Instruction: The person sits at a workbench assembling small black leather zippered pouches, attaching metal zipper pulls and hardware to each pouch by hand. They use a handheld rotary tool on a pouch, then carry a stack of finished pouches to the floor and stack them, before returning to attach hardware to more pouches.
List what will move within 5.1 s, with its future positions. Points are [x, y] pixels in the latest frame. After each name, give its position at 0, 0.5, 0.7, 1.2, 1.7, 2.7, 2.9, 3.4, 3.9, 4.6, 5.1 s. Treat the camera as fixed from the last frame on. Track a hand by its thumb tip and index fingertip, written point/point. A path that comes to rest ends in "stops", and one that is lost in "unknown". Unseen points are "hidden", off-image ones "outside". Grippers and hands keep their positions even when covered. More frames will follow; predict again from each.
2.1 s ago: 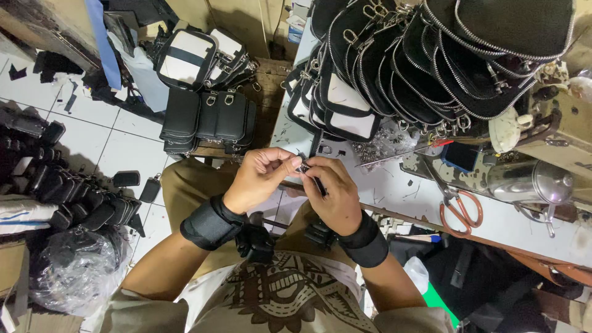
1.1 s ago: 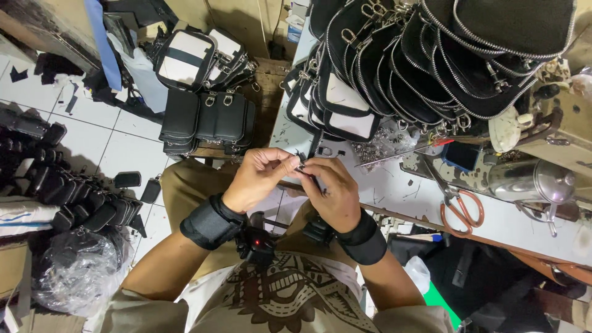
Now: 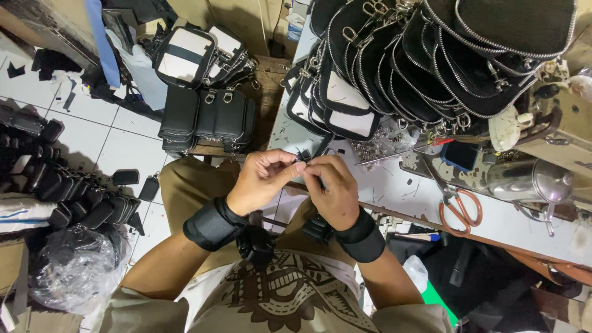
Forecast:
left hand: [301, 168]/[300, 166] [302, 165]/[302, 165] [300, 163]/[301, 161] [296, 160]/[298, 159] [295, 157]/[297, 155] [298, 160]/[299, 161] [298, 158]/[299, 160] [294, 153]/[296, 161] [297, 161]/[299, 165] [305, 161]/[304, 164] [307, 177]/[307, 166]
right hand: [302, 167]/[308, 171] [302, 170]/[308, 173] [301, 172]/[310, 177] [305, 167]/[312, 169] [310, 164]/[314, 157] [302, 169]/[309, 168] stops

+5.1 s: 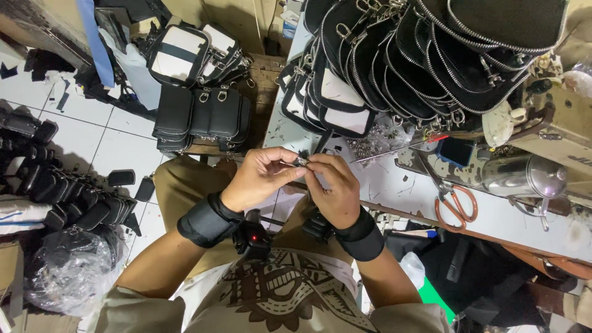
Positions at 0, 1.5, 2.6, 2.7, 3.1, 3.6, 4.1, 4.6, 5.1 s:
small black zippered pouch: [306, 168] [289, 165] [285, 175] [285, 175] [285, 174] [288, 169] [295, 156] [289, 151] [292, 130]
red-handled screwdriver: [404, 148] hidden [416, 156] [417, 154] [413, 151] [400, 158] [399, 168] [390, 161] [394, 174]
left hand: [303, 175]/[303, 165] [293, 133]/[295, 138] [297, 145]/[301, 150] [298, 145]/[301, 151] [299, 145]/[301, 151] [303, 140]/[302, 147] [299, 122]/[285, 113] [298, 100]/[303, 116] [310, 139]/[299, 120]
right hand: [305, 167]/[308, 166] [375, 145]/[379, 144] [345, 151]/[331, 150] [343, 151]/[332, 150] [342, 150]/[331, 150] [301, 162]/[320, 163] [301, 165]/[321, 170] [296, 149]/[318, 157] [292, 166]/[315, 171]

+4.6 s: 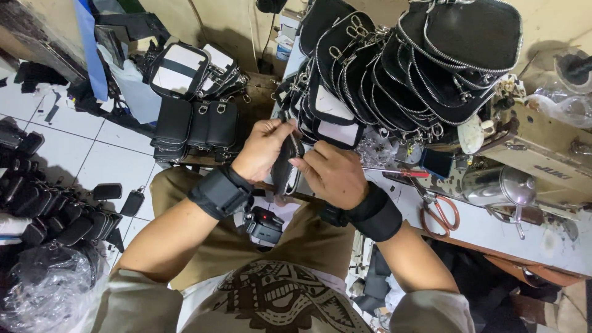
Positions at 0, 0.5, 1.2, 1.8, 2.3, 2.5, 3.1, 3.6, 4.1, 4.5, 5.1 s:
small black zippered pouch: [287, 165] [290, 146] [283, 142] [286, 146] [287, 142] [288, 143] [281, 134] [285, 128] [281, 130] [281, 145] [293, 171]
red-handled screwdriver: [377, 170] [382, 183] [393, 190] [386, 181] [385, 186] [386, 183] [374, 190] [404, 190] [413, 184] [403, 202] [403, 202]
left hand: [295, 120]/[299, 134] [306, 154]/[296, 138] [300, 131]/[293, 130] [298, 129]/[296, 135] [296, 127]/[288, 132] [299, 131]/[285, 132] [284, 115]/[285, 119] [298, 137]/[295, 107] [292, 155]/[288, 114] [290, 169]/[291, 134] [296, 190]/[300, 162]
right hand: [294, 162]/[314, 170] [290, 178]/[311, 183] [298, 186]/[313, 175] [313, 174]/[315, 154] [302, 174]/[306, 173] [293, 178]/[306, 173] [289, 189]/[300, 190] [324, 180]/[332, 188] [333, 185]/[349, 191] [349, 177]/[359, 186] [361, 183]/[356, 177]

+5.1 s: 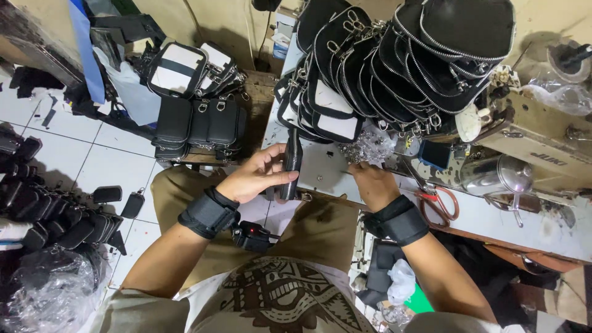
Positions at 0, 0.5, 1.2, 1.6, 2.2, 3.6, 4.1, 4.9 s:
small black zippered pouch: [290, 165] [290, 161] [291, 171] [283, 180] [287, 187] [289, 184] [291, 185] [298, 172]
left hand: [294, 183]/[297, 155] [296, 185]/[298, 148] [290, 204]/[297, 162] [292, 168]/[293, 150] [293, 177]/[289, 157] [282, 159]/[284, 162] [277, 152]/[279, 155] [291, 159]/[296, 156]
right hand: [359, 176]/[354, 170] [318, 174]/[318, 155] [300, 159]/[306, 135] [290, 169]/[294, 142] [299, 166]/[295, 157] [316, 151]/[312, 152] [328, 153]/[322, 150] [323, 169]/[319, 162]

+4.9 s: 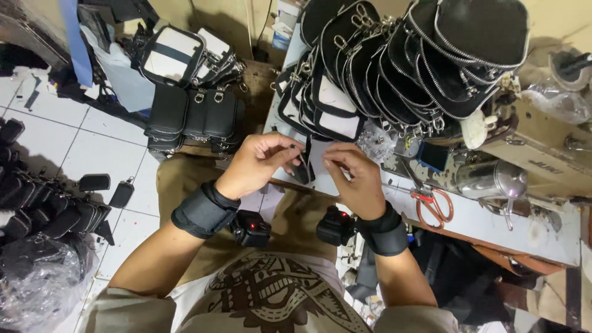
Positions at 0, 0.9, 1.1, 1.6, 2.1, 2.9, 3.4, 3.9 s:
small black zippered pouch: [302, 165] [295, 176] [294, 176] [294, 176] [293, 178] [287, 185] [290, 192] [294, 175]
left hand: [296, 151]/[300, 149] [295, 162]/[295, 155] [295, 164]/[295, 156] [293, 157]/[295, 154] [287, 157]/[290, 157] [282, 164]/[285, 166] [285, 172]/[285, 177] [283, 161]/[285, 164]
right hand: [327, 163]/[324, 156] [302, 150]/[299, 143] [299, 150]/[296, 145] [300, 151]/[296, 146] [304, 158]/[298, 165] [294, 170]/[295, 169] [293, 179]/[295, 182] [289, 175]/[305, 159]

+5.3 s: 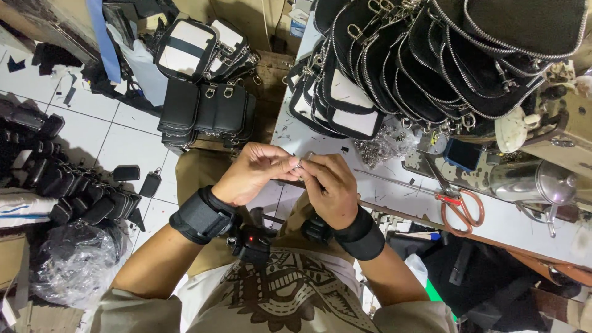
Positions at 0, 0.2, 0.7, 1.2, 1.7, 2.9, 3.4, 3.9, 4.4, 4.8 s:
small black zippered pouch: [302, 174] [303, 172] [304, 179] [308, 186] [293, 168] [300, 182] [297, 159] [298, 158] [297, 163] [299, 177]
red-handled screwdriver: [412, 188] [412, 188] [412, 188] [412, 188] [409, 187] [401, 161] [390, 182] [388, 185] [399, 184] hidden
left hand: [297, 163]/[299, 166] [296, 158]/[298, 165] [304, 162]/[303, 167] [306, 159]/[307, 163] [293, 141]/[294, 142] [306, 152]/[306, 155] [304, 180]/[303, 132] [305, 191]/[311, 150] [298, 190]/[300, 163] [292, 188]/[308, 162]
right hand: [300, 167]/[303, 159] [299, 167]/[305, 159] [302, 165]/[307, 159] [318, 168]/[317, 159] [369, 177]/[364, 171] [303, 163]/[315, 163] [301, 179]/[317, 184] [301, 179]/[317, 184] [317, 170]/[325, 158] [310, 167]/[314, 153]

